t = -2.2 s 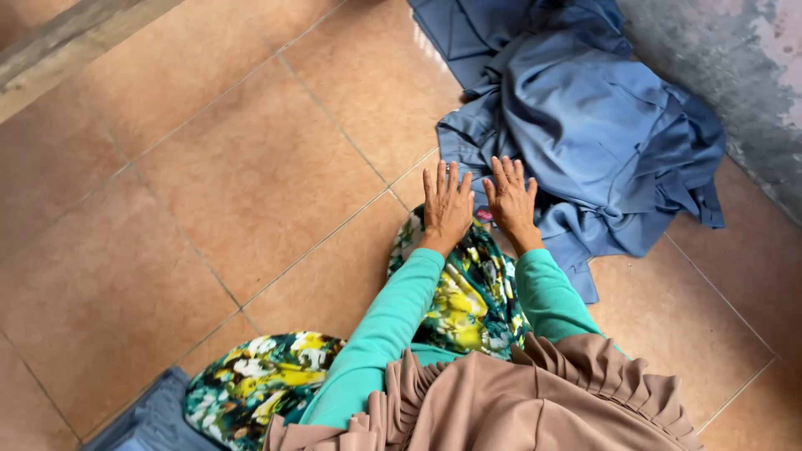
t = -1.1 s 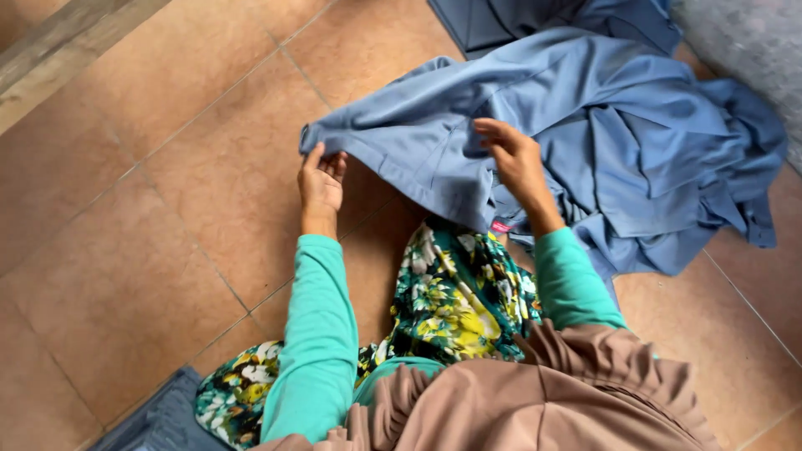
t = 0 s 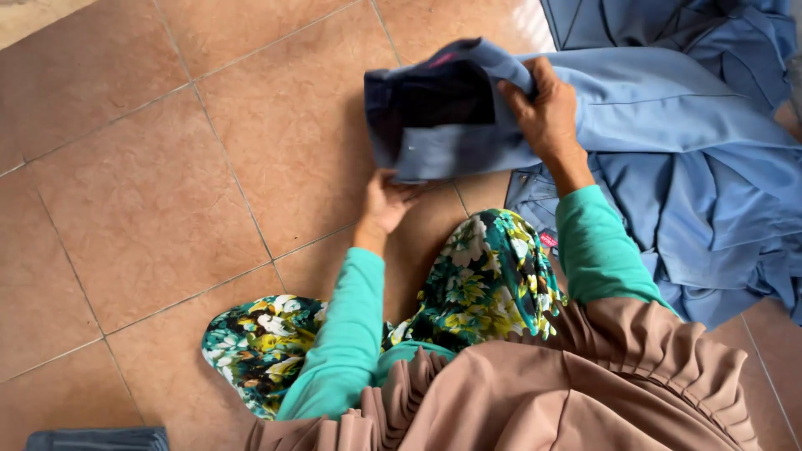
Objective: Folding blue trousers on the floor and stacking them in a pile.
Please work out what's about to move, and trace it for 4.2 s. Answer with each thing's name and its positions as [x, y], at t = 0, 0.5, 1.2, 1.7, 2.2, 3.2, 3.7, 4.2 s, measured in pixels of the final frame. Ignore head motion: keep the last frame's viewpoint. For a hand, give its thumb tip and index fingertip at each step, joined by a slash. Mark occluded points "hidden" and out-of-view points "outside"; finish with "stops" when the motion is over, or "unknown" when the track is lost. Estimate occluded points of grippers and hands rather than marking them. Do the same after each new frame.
blue trousers: [601, 103] [571, 127] [486, 168] [322, 214] [321, 210] [305, 220] [307, 224] [264, 247]
left hand: [392, 171]/[397, 174] [396, 185]/[393, 185] [328, 214]/[336, 221] [156, 299]/[178, 305] [275, 273]/[282, 274] [280, 271]/[287, 266] [258, 257]/[276, 259] [167, 310]/[182, 318]
right hand: [506, 85]/[521, 83] [434, 127]/[445, 112] [399, 230]/[379, 212] [383, 246]/[370, 236] [371, 247]/[362, 233] [339, 191]/[327, 184] [353, 265]/[353, 258] [345, 267]/[343, 263]

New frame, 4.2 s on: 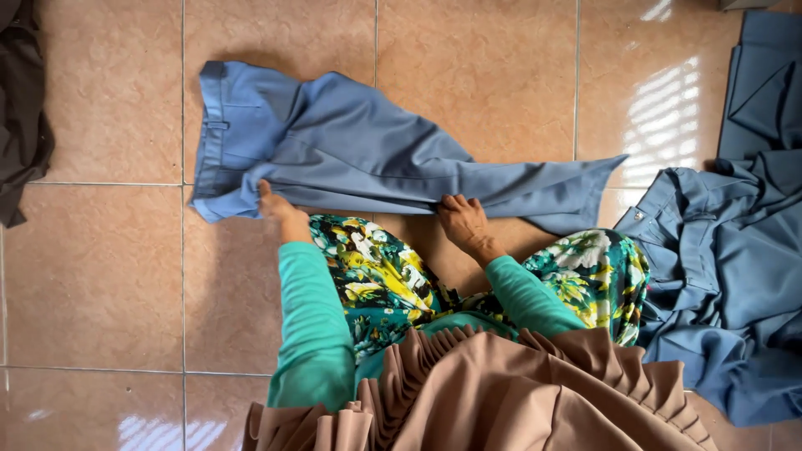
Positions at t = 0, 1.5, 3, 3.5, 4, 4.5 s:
blue trousers: [395, 160] [376, 151] [378, 156] [385, 161] [388, 161] [378, 168]
left hand: [261, 181]/[262, 195] [415, 195]/[409, 215] [356, 163]/[355, 156] [387, 201]/[379, 209] [355, 177]/[360, 177] [362, 208]/[361, 215]
right hand: [440, 216]/[439, 211] [579, 184]/[594, 180] [527, 82]/[573, 35] [581, 188]/[590, 185] [605, 169]/[628, 153] [599, 193]/[603, 182]

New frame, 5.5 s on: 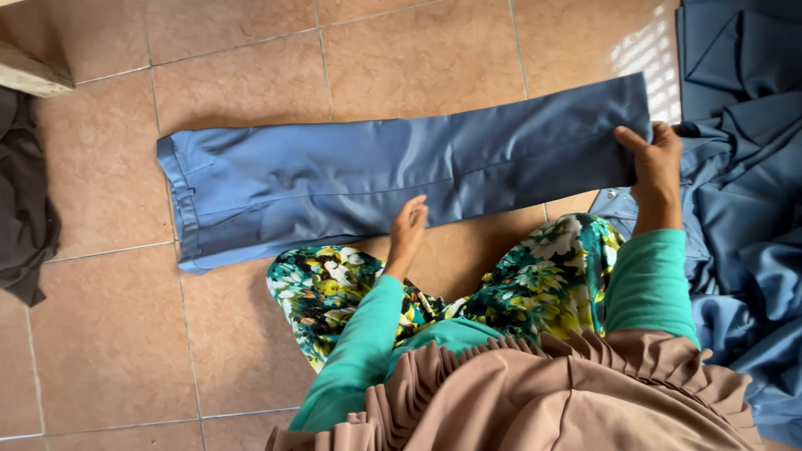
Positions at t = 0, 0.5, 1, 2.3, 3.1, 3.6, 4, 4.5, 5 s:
blue trousers: [407, 175] [465, 172] [388, 173] [420, 157] [421, 162] [414, 163] [478, 156] [443, 165] [442, 167]
left hand: [425, 210]/[429, 201] [520, 217]/[527, 200] [406, 192]/[398, 195] [295, 197]/[299, 204] [433, 200]/[419, 184] [410, 225]/[415, 191] [468, 223]/[484, 198] [393, 201]/[394, 208] [406, 227]/[378, 221]
right hand: [616, 130]/[631, 127] [623, 104]/[640, 105] [455, 197]/[461, 178] [533, 189]/[547, 152] [580, 170]/[584, 163] [556, 176]/[563, 177] [611, 114]/[620, 116] [433, 218]/[430, 199] [471, 252]/[475, 204]

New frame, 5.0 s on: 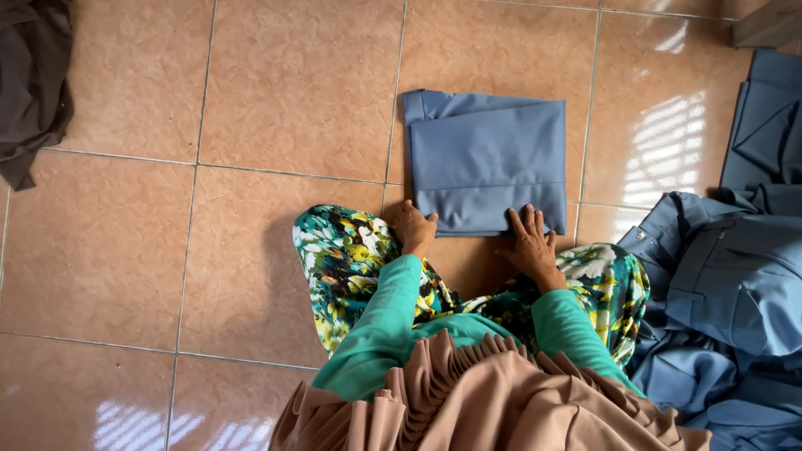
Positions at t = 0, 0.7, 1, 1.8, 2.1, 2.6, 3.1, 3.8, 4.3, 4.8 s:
blue trousers: [486, 165] [428, 184] [423, 152] [483, 166] [478, 179] [485, 166] [485, 166] [485, 166] [485, 166] [481, 174]
left hand: [434, 214]/[407, 201] [409, 216]/[392, 198] [486, 164]/[466, 131] [446, 225]/[430, 227] [458, 254]/[458, 261] [475, 238]/[441, 193] [478, 230]/[444, 189] [474, 231]/[448, 186] [480, 233]/[445, 189] [458, 224]/[433, 187]
right hand: [495, 253]/[511, 209] [481, 248]/[474, 217] [468, 232]/[464, 236] [498, 245]/[507, 233] [531, 231]/[543, 214] [480, 172]/[477, 160] [453, 159]/[457, 152] [453, 177]/[455, 150] [510, 191]/[525, 168] [518, 224]/[540, 213]

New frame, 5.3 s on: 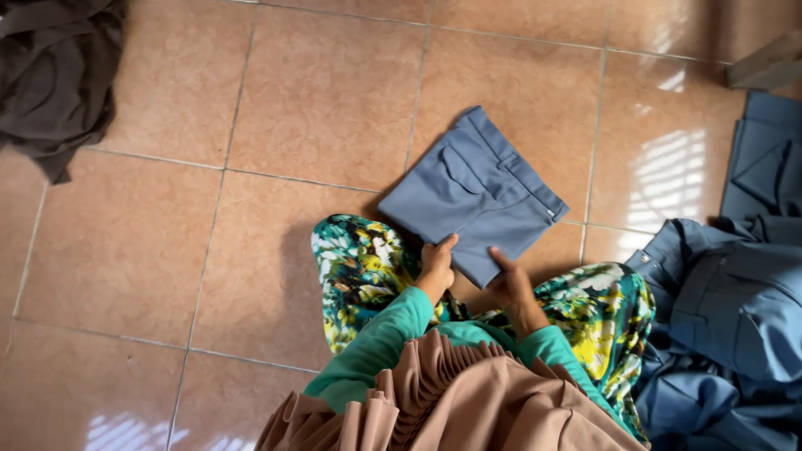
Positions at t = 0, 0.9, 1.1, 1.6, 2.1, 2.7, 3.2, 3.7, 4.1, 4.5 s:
blue trousers: [474, 197] [129, 244] [180, 258] [198, 255] [358, 193] stops
blue trousers: [742, 307] [742, 307] [742, 307] [742, 307] [742, 307] [742, 307] [742, 307] [742, 307] outside outside
left hand: [462, 228]/[443, 233] [169, 275]/[157, 272] [231, 307]/[208, 319] [243, 311]/[208, 317] [266, 221]/[233, 214] [396, 180]/[371, 156] [514, 195]/[498, 166] [643, 269]/[646, 235] [627, 262]/[622, 241] [642, 183]/[628, 201]
right hand: [491, 231]/[486, 247] [282, 142]/[291, 132] [295, 191]/[312, 173] [314, 205]/[313, 191] [297, 209]/[293, 184] [414, 180]/[422, 156] [545, 204]/[561, 187] [676, 281]/[721, 262] [680, 280]/[693, 276] [691, 240]/[710, 233]

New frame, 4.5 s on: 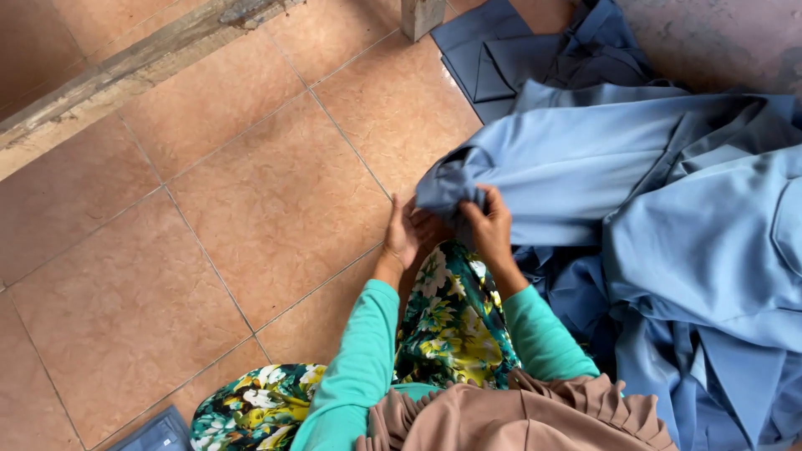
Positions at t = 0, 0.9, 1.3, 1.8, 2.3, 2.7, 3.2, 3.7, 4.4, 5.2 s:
blue trousers: [576, 163] [537, 180] [524, 185] [522, 208] [535, 233] [535, 236] [521, 218] [446, 201] [335, 242] [267, 286]
left hand: [395, 192]/[416, 195] [385, 221]/[382, 227] [384, 212]/[381, 197] [387, 280]/[384, 254] [445, 241]/[457, 238] [422, 290]/[415, 257] [369, 204]/[369, 192] [254, 211]/[253, 199] [191, 360]/[197, 359] [259, 321]/[276, 317]
right hand: [461, 204]/[468, 189] [460, 146]/[475, 131] [477, 142]/[463, 120] [450, 261]/[449, 243] [449, 292]/[448, 285] [449, 268]/[455, 265] [504, 220]/[505, 207] [471, 163]/[471, 165] [371, 277]/[373, 278] [353, 318]/[349, 299]

